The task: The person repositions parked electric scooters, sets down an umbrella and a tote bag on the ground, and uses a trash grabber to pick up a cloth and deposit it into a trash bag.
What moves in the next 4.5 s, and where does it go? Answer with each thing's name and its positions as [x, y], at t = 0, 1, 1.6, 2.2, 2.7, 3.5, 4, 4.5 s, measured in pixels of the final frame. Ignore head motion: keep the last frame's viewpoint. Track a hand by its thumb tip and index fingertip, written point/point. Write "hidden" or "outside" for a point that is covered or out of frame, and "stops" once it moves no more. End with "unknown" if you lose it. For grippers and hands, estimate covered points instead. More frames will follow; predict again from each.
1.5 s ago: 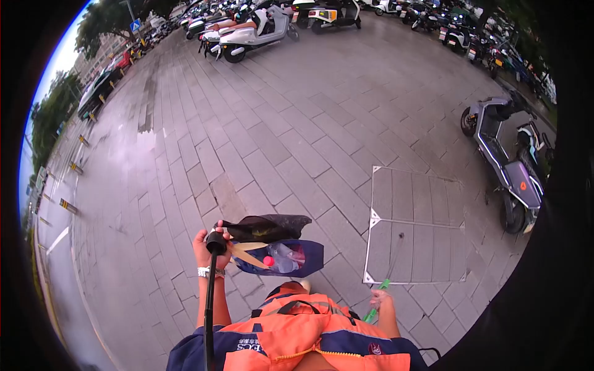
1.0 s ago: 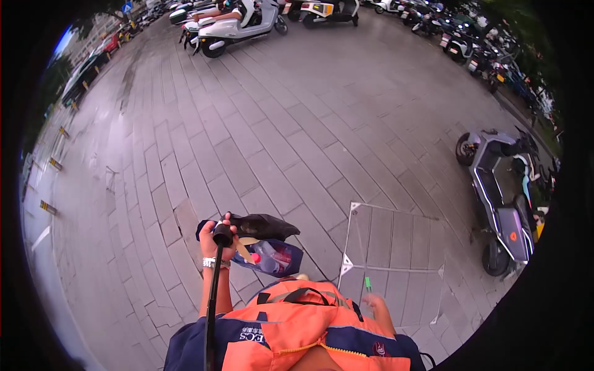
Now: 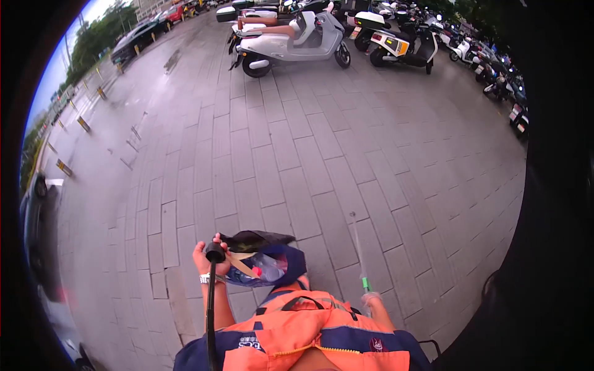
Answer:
metal trash grabber with green handle: [363, 274] [347, 158] [345, 127] [336, 81] [339, 63] [330, 50] stops
navy tote bag with bottles: [267, 265] [289, 157] [297, 106] [299, 77] [291, 61] [304, 61] [301, 58] [300, 58]
black plastic trash bag: [255, 240] [278, 148] [288, 98] [292, 70] [281, 58] [293, 59] stops
black umbrella: [214, 253] [260, 159] [271, 108] [274, 75] [276, 64] [285, 60] [285, 56] [284, 55]
left hand: [204, 242]/[217, 235] [254, 154]/[259, 149] [267, 104]/[270, 101] [270, 71]/[273, 70] [272, 61]/[274, 61] [280, 58]/[281, 59] stops
right hand: [362, 300]/[366, 299] [347, 174]/[348, 175] [345, 140]/[346, 141] [339, 92]/[341, 93] [342, 72]/[345, 72] [332, 51]/[332, 52] stops

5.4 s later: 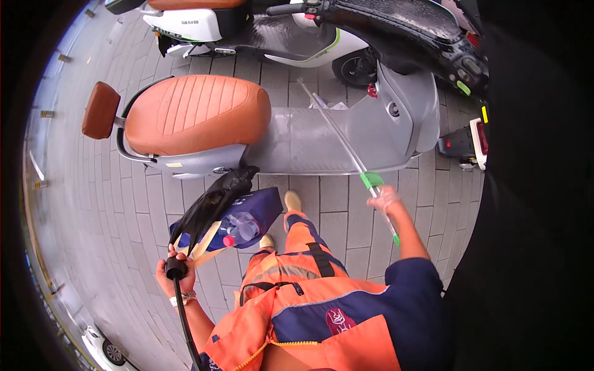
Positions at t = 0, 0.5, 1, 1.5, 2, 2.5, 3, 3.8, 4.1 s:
metal trash grabber with green handle: [357, 162] [353, 209] [362, 263] [358, 282] [363, 295] [309, 280] [219, 234] [168, 177] [160, 155]
navy tote bag with bottles: [241, 221] [236, 247] [249, 280] [337, 291] [320, 321] [203, 311] [143, 305] [97, 218] [83, 180]
black plastic trash bag: [216, 202] [220, 223] [244, 255] [346, 269] [335, 301] [200, 296] [131, 291] [88, 211] [79, 165]
black umbrella: [175, 269] [177, 271] [193, 279] [271, 313] [259, 324] [196, 321] [132, 308] [85, 241] [69, 189]
left hand: [164, 259]/[171, 244] [167, 261]/[175, 248] [184, 268]/[198, 257] [274, 301]/[290, 293] [258, 314]/[269, 308] [189, 313]/[192, 308] [123, 302]/[123, 297] [79, 236]/[82, 228] [65, 184]/[69, 176]
right hand: [369, 203]/[376, 196] [368, 266]/[373, 254] [356, 312]/[364, 302] [350, 307]/[354, 302] [348, 325]/[356, 320] [327, 312]/[332, 303] [249, 253]/[250, 243] [172, 198]/[179, 197] [156, 169]/[161, 171]

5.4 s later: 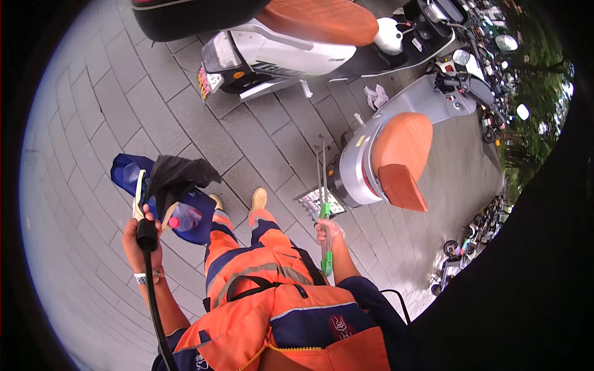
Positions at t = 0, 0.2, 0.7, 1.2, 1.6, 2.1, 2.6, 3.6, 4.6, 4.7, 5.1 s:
metal trash grabber with green handle: [324, 202] [320, 204] [308, 198] [289, 252] [305, 295] [345, 306] [409, 286] [442, 224] [416, 215] [415, 221] [415, 215]
navy tote bag with bottles: [181, 211] [180, 212] [212, 203] [255, 190] [277, 209] [351, 265] [399, 288] [435, 227] [415, 214] [413, 214] [410, 219]
black plastic trash bag: [179, 178] [180, 182] [220, 169] [267, 158] [302, 191] [371, 250] [410, 283] [443, 217] [419, 203] stops
black umbrella: [147, 236] [146, 232] [162, 222] [196, 170] [264, 175] [357, 240] [415, 261] [434, 228] [413, 238] stops
left hand: [133, 217]/[145, 205] [134, 214]/[144, 204] [152, 200]/[166, 191] [199, 148]/[214, 146] [275, 155]/[287, 158] [370, 231]/[370, 229] [423, 257]/[425, 254] [443, 218]/[439, 213] [413, 232]/[411, 225] [411, 237]/[409, 232] [410, 236]/[409, 231]
right hand: [318, 220]/[321, 223] [312, 222]/[315, 225] [304, 223]/[309, 228] [280, 277]/[280, 281] [297, 296]/[294, 301] [354, 305]/[349, 307] [389, 293]/[390, 292] [437, 241]/[443, 231] [454, 180]/[452, 171] [459, 164]/[458, 156] [479, 118]/[482, 112]

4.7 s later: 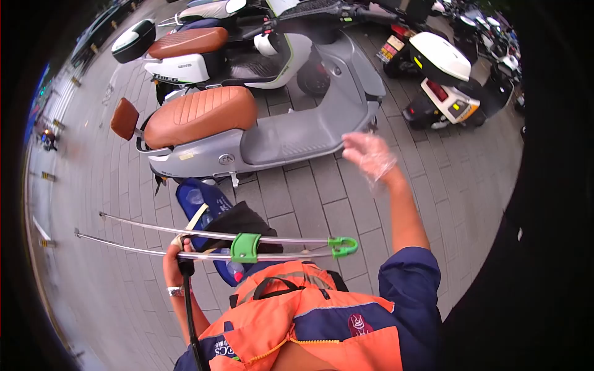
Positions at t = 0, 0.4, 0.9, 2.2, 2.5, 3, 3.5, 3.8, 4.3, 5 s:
metal trash grabber with green handle: [221, 245] [233, 242] [258, 245] [267, 259] [268, 265] [283, 261] [283, 272] [280, 268] [264, 251] [248, 234]
navy tote bag with bottles: [213, 223] [209, 230] [218, 228] [214, 242] [222, 237] [241, 235] [233, 252] [229, 255] [218, 226] [211, 197]
black plastic trash bag: [241, 225] [238, 222] [255, 212] [246, 227] [252, 226] [271, 227] [268, 243] [264, 243] [255, 217] [242, 202]
black umbrella: [186, 265] [196, 265] [219, 281] [226, 286] [228, 291] [247, 287] [248, 301] [244, 297] [219, 275] [198, 250]
gray scooter with brown seat: [259, 135] [259, 135] [276, 132] [266, 136] [265, 138] [268, 143] [270, 148] [270, 143] [266, 131] [264, 128]
left hand: [177, 243]/[184, 237] [186, 249]/[191, 242] [203, 265]/[207, 258] [212, 271]/[217, 265] [214, 278]/[218, 271] [234, 276]/[238, 269] [234, 291]/[237, 284] [228, 286]/[231, 279] [205, 260]/[211, 254] [188, 235]/[196, 231]
right hand: [346, 154]/[346, 140] [382, 54]/[384, 44] [393, 50]/[399, 49] [390, 71]/[391, 68] [390, 68]/[391, 64] [393, 75]/[394, 67] [388, 83]/[388, 74] [386, 86]/[390, 78] [398, 104]/[397, 86] [409, 129]/[406, 113]

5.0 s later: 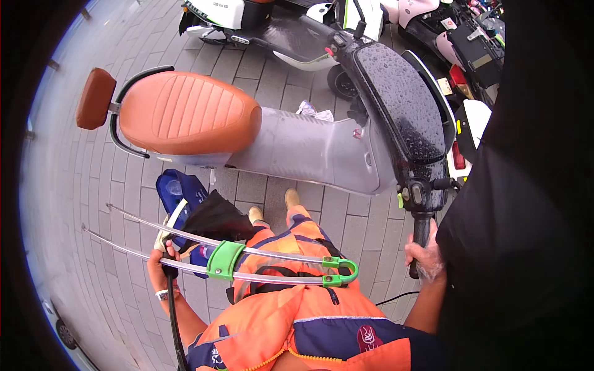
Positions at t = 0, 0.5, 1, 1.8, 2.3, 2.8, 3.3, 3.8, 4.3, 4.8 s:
metal trash grabber with green handle: [219, 259] [216, 256] [212, 251] [215, 250] [213, 249] [214, 250] [228, 269] [236, 276] [241, 268] [236, 259]
navy tote bag with bottles: [186, 206] [192, 201] [185, 192] [195, 190] [189, 192] [196, 193] [202, 223] [203, 251] [205, 239] [210, 226]
black plastic trash bag: [217, 220] [223, 218] [220, 206] [227, 204] [222, 202] [225, 206] [227, 230] [228, 248] [233, 227] [241, 229]
black umbrella: [170, 268] [168, 262] [162, 254] [165, 252] [164, 251] [168, 254] [191, 283] [208, 294] [211, 284] [204, 274]
gray scooter with brown seat: [265, 137] [263, 139] [261, 136] [262, 135] [257, 135] [255, 134] [255, 142] [256, 149] [254, 147] [250, 149]
left hand: [161, 251]/[168, 244] [161, 242]/[168, 235] [153, 230]/[163, 225] [158, 229]/[165, 223] [157, 228]/[163, 222] [161, 232]/[166, 228] [181, 265]/[185, 261] [195, 281]/[197, 276] [201, 271]/[203, 265] [194, 259]/[196, 252]
right hand: [408, 247]/[417, 222] [397, 260]/[407, 240] [394, 264]/[403, 240] [392, 261]/[402, 236] [381, 250]/[387, 244] [373, 250]/[378, 238] [400, 210]/[406, 197] [414, 179]/[415, 167] [417, 169]/[417, 162] [387, 122]/[384, 123]

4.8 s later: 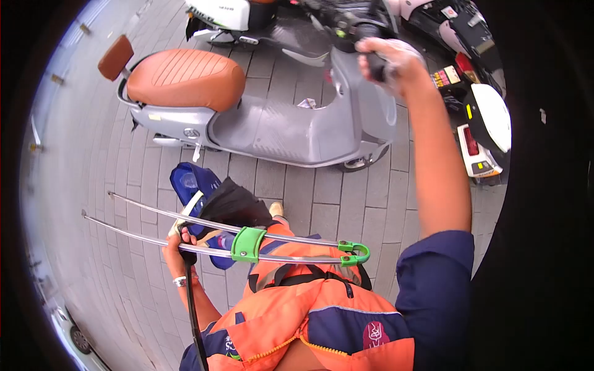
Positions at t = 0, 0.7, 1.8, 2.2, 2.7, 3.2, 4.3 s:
metal trash grabber with green handle: [226, 241] [252, 233] [313, 196] [509, 221] [430, 296] [394, 310] [452, 257]
navy tote bag with bottles: [200, 199] [253, 210] [331, 226] [402, 248] [469, 253] [471, 287] [483, 229]
black plastic trash bag: [234, 206] [275, 224] [385, 239] [419, 242] [476, 256] [470, 295] [487, 232]
black umbrella: [188, 255] [229, 246] [298, 225] [420, 205] [478, 230] [486, 260] [477, 239]
gray scooter with brown seat: [246, 122] [250, 128] [534, 235] stops
left hand: [178, 234]/[182, 229] [220, 226]/[226, 221] [282, 198]/[309, 191] [438, 179]/[436, 185] [490, 221]/[487, 225] [496, 254]/[493, 255] [484, 230]/[482, 230]
right hand: [363, 43]/[364, 50] [303, 27]/[307, 17] [354, 246]/[341, 237] [465, 277]/[477, 264] [407, 305]/[409, 300] [395, 307]/[393, 304] [460, 254]/[458, 253]

